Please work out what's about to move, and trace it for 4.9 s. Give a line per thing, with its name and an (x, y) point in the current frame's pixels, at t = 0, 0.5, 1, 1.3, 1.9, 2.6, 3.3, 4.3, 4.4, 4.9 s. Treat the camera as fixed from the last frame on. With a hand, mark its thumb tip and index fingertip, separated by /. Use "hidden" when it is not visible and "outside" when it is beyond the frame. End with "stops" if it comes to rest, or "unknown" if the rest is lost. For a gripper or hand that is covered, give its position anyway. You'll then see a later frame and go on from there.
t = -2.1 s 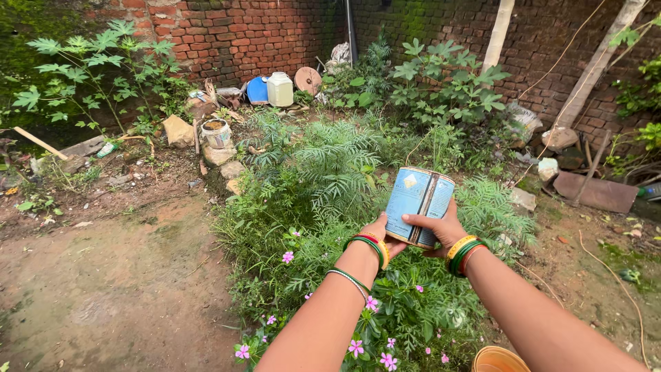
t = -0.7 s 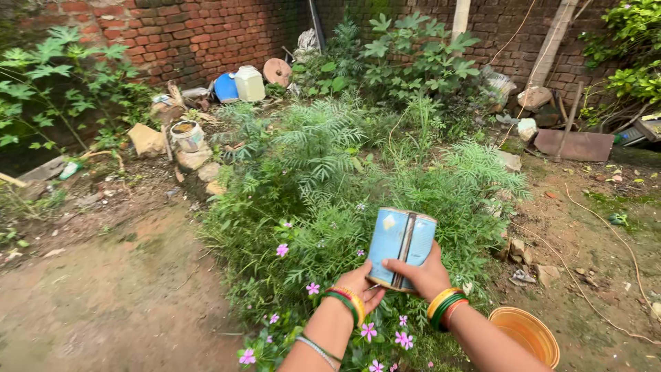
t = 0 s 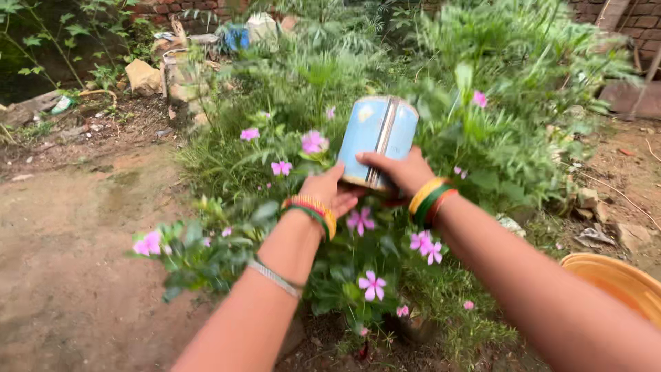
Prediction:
light blue tin can: (378, 143) (386, 151) (380, 152) (381, 162) (414, 163) (434, 171) (481, 186) (497, 181) (498, 181) (485, 185)
left hand: (339, 162)/(349, 173) (357, 153)/(361, 169) (359, 165)/(352, 184) (365, 169)/(338, 193) (400, 178)/(396, 203) (415, 186)/(406, 213) (411, 229)/(392, 203) (399, 212)/(389, 205) (399, 212)/(390, 206) (412, 219)/(398, 215)
right hand: (365, 158)/(374, 154) (365, 165)/(384, 163) (366, 165)/(397, 160) (375, 172)/(384, 171) (417, 186)/(428, 166) (433, 197)/(445, 169) (481, 209)/(502, 174) (495, 211)/(522, 173) (494, 211)/(524, 172) (478, 220)/(515, 172)

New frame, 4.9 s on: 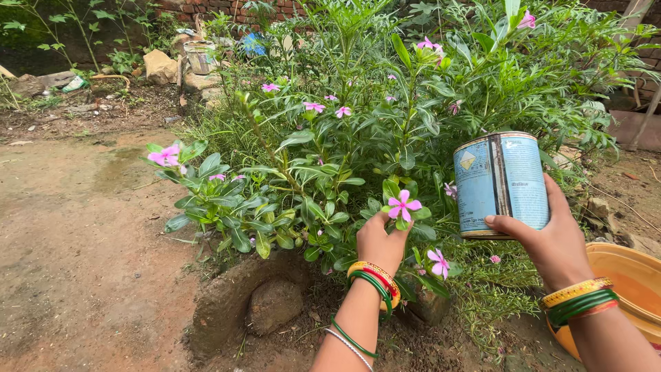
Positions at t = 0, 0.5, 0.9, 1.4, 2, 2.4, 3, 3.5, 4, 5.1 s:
light blue tin can: (501, 185) (494, 188) (493, 187) (494, 190) (495, 197) (485, 203) (482, 206) (481, 205) (495, 198) (447, 213)
left hand: (411, 221)/(394, 217) (413, 223)/(395, 220) (416, 225)/(398, 221) (414, 227)/(395, 221) (411, 227)/(400, 220) (412, 224)/(395, 216) (412, 229)/(398, 219) (413, 228)/(398, 220) (411, 230)/(396, 219) (394, 211)/(398, 202)
right hand: (491, 223)/(535, 173) (483, 224)/(536, 177) (483, 221)/(535, 177) (484, 224)/(538, 179) (485, 232)/(541, 184) (476, 237)/(532, 187) (473, 243)/(525, 189) (473, 244)/(526, 184) (485, 230)/(538, 187) (429, 258)/(464, 220)

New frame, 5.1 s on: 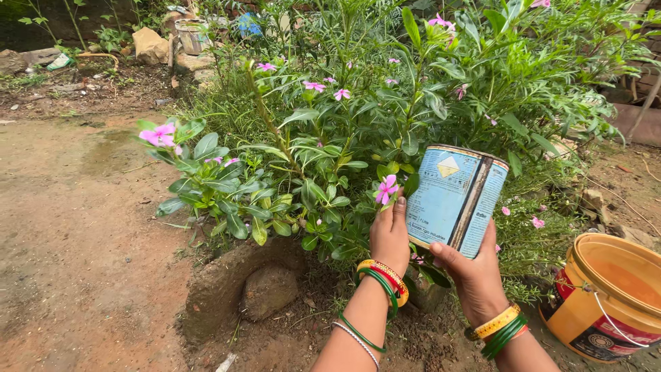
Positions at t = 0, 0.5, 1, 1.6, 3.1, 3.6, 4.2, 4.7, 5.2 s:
light blue tin can: (454, 202) (495, 191) (530, 199) (485, 171) (485, 159) (476, 164) (474, 167) (474, 157) (472, 159)
left hand: (399, 201)/(401, 192) (406, 202)/(402, 197) (396, 195)/(381, 193) (396, 179)/(392, 162) (394, 200)/(380, 170) (398, 199)/(374, 163) (398, 196)/(371, 168) stops
right hand: (437, 247)/(470, 209) (475, 233)/(523, 188) (519, 244)/(570, 195) (473, 212)/(527, 163) (478, 200)/(531, 150) (467, 205)/(523, 151) (463, 210)/(516, 152) (465, 195)/(517, 151) (462, 204)/(515, 146)

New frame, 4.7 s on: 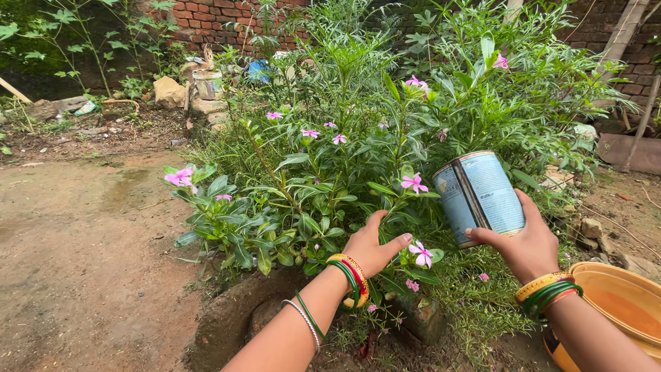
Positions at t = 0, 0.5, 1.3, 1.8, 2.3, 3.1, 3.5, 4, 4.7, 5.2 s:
light blue tin can: (478, 198) (477, 200) (480, 198) (503, 182) (478, 192) (477, 196) (496, 190) (479, 191) (496, 187) (485, 186)
left hand: (410, 239)/(382, 210) (407, 240)/(381, 211) (405, 240)/(375, 211) (397, 240)/(371, 212) (397, 239)/(371, 212) (396, 236)/(372, 211) (393, 235)/(370, 212) (384, 239)/(364, 213) (383, 229)/(363, 211) (382, 230)/(363, 214)
right hand: (472, 235)/(519, 191) (470, 243)/(516, 187) (472, 238)/(523, 188) (491, 215)/(541, 183) (470, 229)/(524, 180) (471, 238)/(521, 186) (489, 223)/(534, 187) (474, 232)/(523, 181) (489, 224)/(540, 184) (478, 218)/(528, 181)

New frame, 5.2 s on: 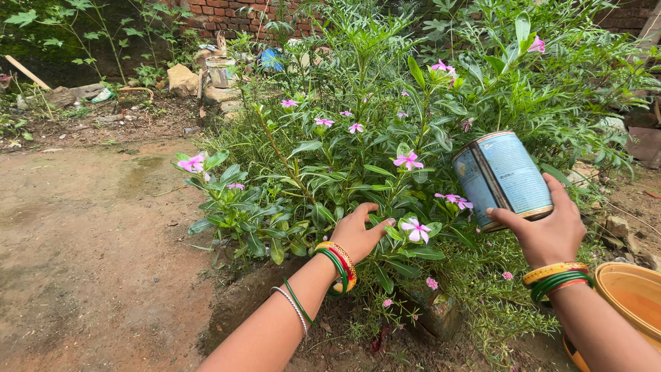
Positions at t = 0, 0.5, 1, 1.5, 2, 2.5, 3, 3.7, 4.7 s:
light blue tin can: (501, 181) (506, 183) (514, 180) (536, 193) (543, 186) (433, 167) (350, 113) (323, 131) (323, 147)
left hand: (391, 223)/(373, 206) (392, 225)/(372, 207) (389, 224)/(374, 210) (390, 224)/(375, 211) (391, 225)/(376, 213) (420, 190)/(397, 188) (348, 141)/(307, 127) (323, 141)/(282, 143) (328, 150)/(288, 147)
right hand: (492, 213)/(547, 177) (496, 220)/(553, 177) (504, 208)/(559, 177) (526, 228)/(581, 188) (540, 210)/(584, 188) (448, 188)/(451, 186) (362, 139)/(370, 129) (338, 156)/(338, 161) (385, 237)/(395, 207)

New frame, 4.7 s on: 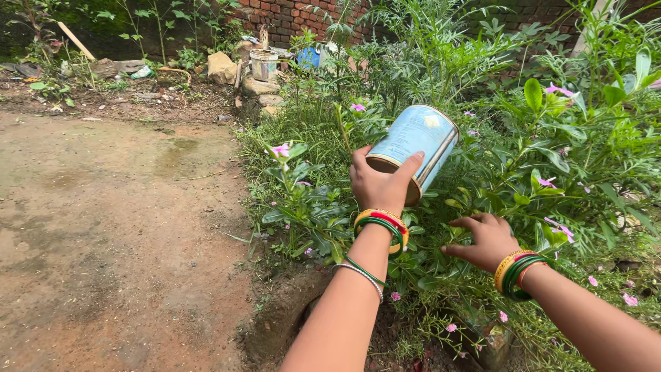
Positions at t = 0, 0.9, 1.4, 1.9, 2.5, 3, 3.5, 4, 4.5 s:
light blue tin can: (412, 153) (420, 145) (409, 149) (407, 146) (400, 151) stops
left hand: (421, 157)/(369, 148) (428, 152)/(375, 139) (421, 155)/(368, 139) (414, 147)/(363, 141) (410, 150)/(360, 142) stops
right hand: (445, 253)/(455, 223) (451, 261)/(459, 232) (453, 263)/(461, 233) (453, 264)/(459, 236) (449, 265)/(456, 236) (449, 266)/(457, 238) (446, 268)/(454, 241) stops

